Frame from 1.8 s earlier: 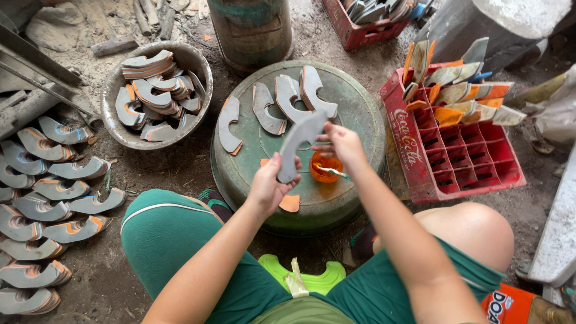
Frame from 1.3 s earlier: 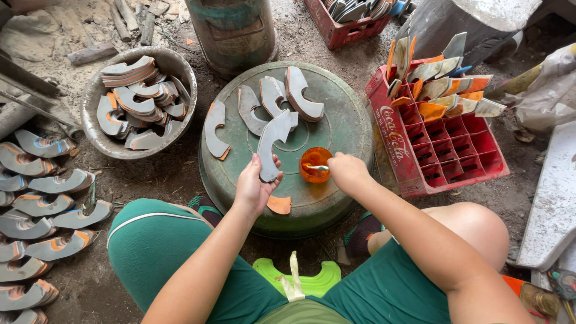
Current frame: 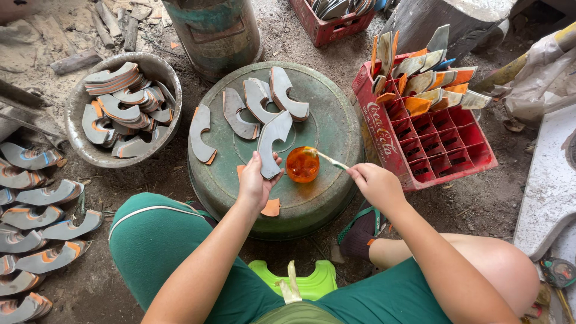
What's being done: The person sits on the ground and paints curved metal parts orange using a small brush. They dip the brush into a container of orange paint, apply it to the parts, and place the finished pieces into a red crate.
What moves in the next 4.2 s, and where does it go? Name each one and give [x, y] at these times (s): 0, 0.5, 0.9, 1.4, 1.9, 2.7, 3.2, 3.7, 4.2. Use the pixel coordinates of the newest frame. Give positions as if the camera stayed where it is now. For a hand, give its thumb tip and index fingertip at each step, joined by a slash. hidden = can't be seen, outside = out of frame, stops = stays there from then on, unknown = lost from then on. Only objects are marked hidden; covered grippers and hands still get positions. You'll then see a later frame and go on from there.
green and white toothbrush: [334, 162] [327, 168] [327, 169] [344, 155] [319, 172] [326, 151] [305, 161] [303, 155] [306, 146]
right hand: [350, 172]/[352, 172] [344, 184]/[347, 180] [343, 178]/[349, 174] [357, 162]/[367, 159] [337, 185]/[340, 181] [346, 173]/[335, 162] [322, 176]/[321, 164] [323, 165]/[322, 154] [322, 160]/[321, 150]

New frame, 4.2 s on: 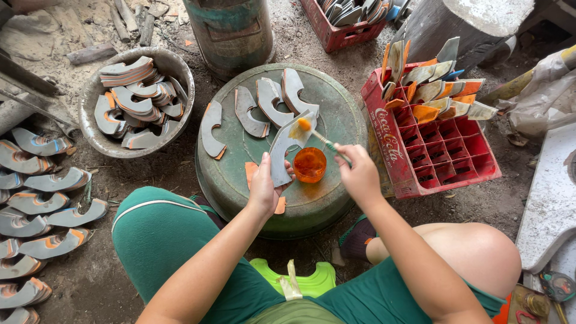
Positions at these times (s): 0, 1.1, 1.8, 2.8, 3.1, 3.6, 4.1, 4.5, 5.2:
gray curved flat piece: [283, 141] [276, 140] [276, 140] [271, 106] [264, 103] [275, 107] [279, 109] stops
green and white toothbrush: [326, 141] [329, 138] [325, 139] [325, 119] [321, 121] [313, 123] [333, 112] [319, 118] [318, 120]
left hand: [264, 154]/[285, 153] [257, 151]/[278, 154] [260, 151]/[280, 155] [252, 120]/[276, 124] [246, 117]/[269, 121] [256, 119]/[278, 126] [258, 120]/[280, 128] [261, 119]/[281, 128] [263, 117]/[282, 128]
right hand: [334, 159]/[334, 150] [340, 155]/[342, 146] [337, 154]/[339, 145] [330, 134]/[332, 129] [327, 136]/[329, 130] [325, 133]/[327, 127] [337, 128]/[339, 123] stops

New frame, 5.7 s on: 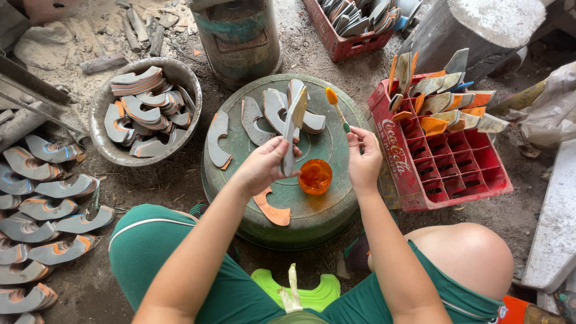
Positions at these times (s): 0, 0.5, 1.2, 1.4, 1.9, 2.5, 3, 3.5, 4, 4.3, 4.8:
gray curved flat piece: [293, 121] [285, 140] [277, 135] [282, 138] [287, 147] [287, 142] [285, 140] [285, 140] [286, 148] [285, 142] [285, 143]
green and white toothbrush: [343, 119] [316, 146] [335, 140] [312, 152] [322, 142] [321, 142] [328, 138] [313, 151] [330, 140] [334, 141] [327, 144]
left hand: [286, 142]/[298, 142] [271, 160]/[272, 141] [266, 152]/[265, 135] [267, 156]/[268, 138] [268, 158]/[271, 146] [273, 160]/[273, 143] [272, 159]/[271, 138] [274, 158]/[275, 141] [272, 162]/[275, 143] [271, 160]/[272, 140] [272, 159]/[273, 138]
right hand: [347, 135]/[349, 131] [327, 156]/[331, 152] [340, 152]/[345, 150] [326, 158]/[330, 153] [324, 156]/[330, 153] [327, 154]/[332, 152] [332, 151]/[337, 148] [324, 159]/[328, 154] [332, 154]/[336, 149] stops

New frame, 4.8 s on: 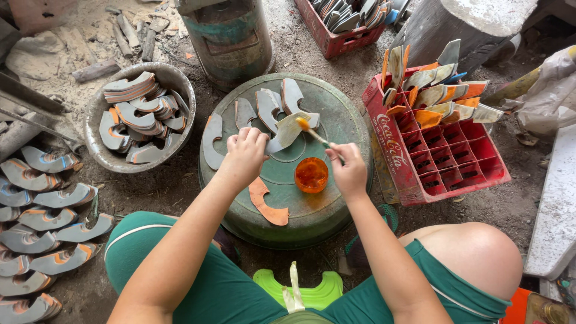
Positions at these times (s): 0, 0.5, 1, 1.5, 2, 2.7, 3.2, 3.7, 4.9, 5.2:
gray curved flat piece: [280, 140] [284, 139] [301, 140] [314, 146] [311, 171] [256, 144] [261, 146] [274, 142] [285, 139] [290, 141]
green and white toothbrush: [322, 140] [322, 136] [320, 132] [330, 135] [314, 152] [326, 170] [332, 168] [323, 181] [304, 172] [309, 175]
left hand: [268, 157]/[268, 136] [279, 159]/[271, 134] [305, 169]/[285, 146] [283, 166]/[286, 133] [285, 173]/[298, 152] [246, 161]/[240, 144] [252, 160]/[248, 149] [265, 160]/[259, 145] [276, 162]/[269, 139] [281, 163]/[274, 139]
right hand: [330, 151]/[335, 147] [333, 148]/[336, 142] [302, 155]/[302, 158] [324, 155]/[322, 151] [316, 170]/[315, 169] [342, 176]/[342, 171] [347, 175]/[348, 171] [331, 199]/[332, 190] [311, 190]/[315, 185] [317, 190]/[320, 182]

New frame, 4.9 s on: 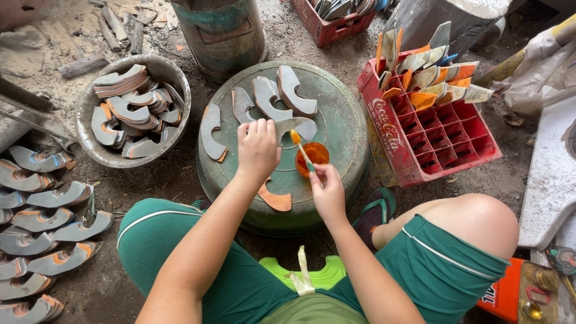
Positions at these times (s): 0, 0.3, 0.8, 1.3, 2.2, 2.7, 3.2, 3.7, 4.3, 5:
green and white toothbrush: [306, 157] [311, 161] [321, 165] [356, 155] [316, 156] [323, 150] [321, 146] [335, 145] [329, 150] [304, 147]
left hand: [278, 148]/[271, 124] [284, 148]/[277, 124] [285, 149]/[277, 128] [285, 150]/[276, 129] [285, 150]/[276, 126] [286, 151]/[277, 123] [285, 148]/[277, 120] [279, 143]/[269, 115] [276, 143]/[264, 114] [281, 146]/[268, 119]
right hand: [314, 175]/[317, 169] [320, 175]/[322, 167] [331, 181]/[332, 172] [351, 174]/[360, 165] [315, 173]/[319, 165] [318, 168]/[321, 162] [323, 168]/[326, 161] [338, 162]/[340, 153] [350, 162]/[344, 151] [313, 166]/[313, 156]

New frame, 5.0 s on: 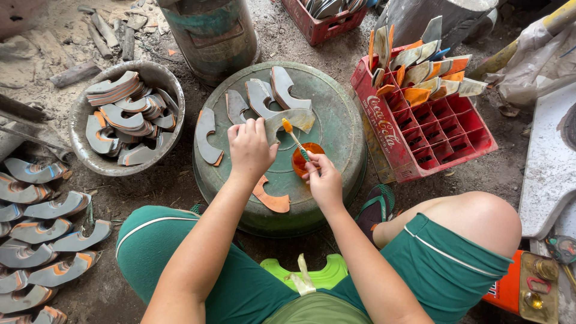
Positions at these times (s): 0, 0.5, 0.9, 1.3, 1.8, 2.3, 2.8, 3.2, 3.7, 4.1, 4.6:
green and white toothbrush: [300, 146] [313, 147] [324, 152] [308, 138] [296, 145] [304, 149] [301, 150] [317, 139] [323, 140] [341, 144] [310, 139]
right hand: [310, 165]/[309, 155] [318, 166]/[319, 157] [325, 168]/[326, 159] [313, 157]/[314, 148] [310, 158]/[310, 149] [313, 168]/[314, 160] [314, 165]/[314, 156] [322, 160]/[324, 151] [328, 159]/[330, 150] [344, 162]/[346, 153] [331, 155]/[333, 147]

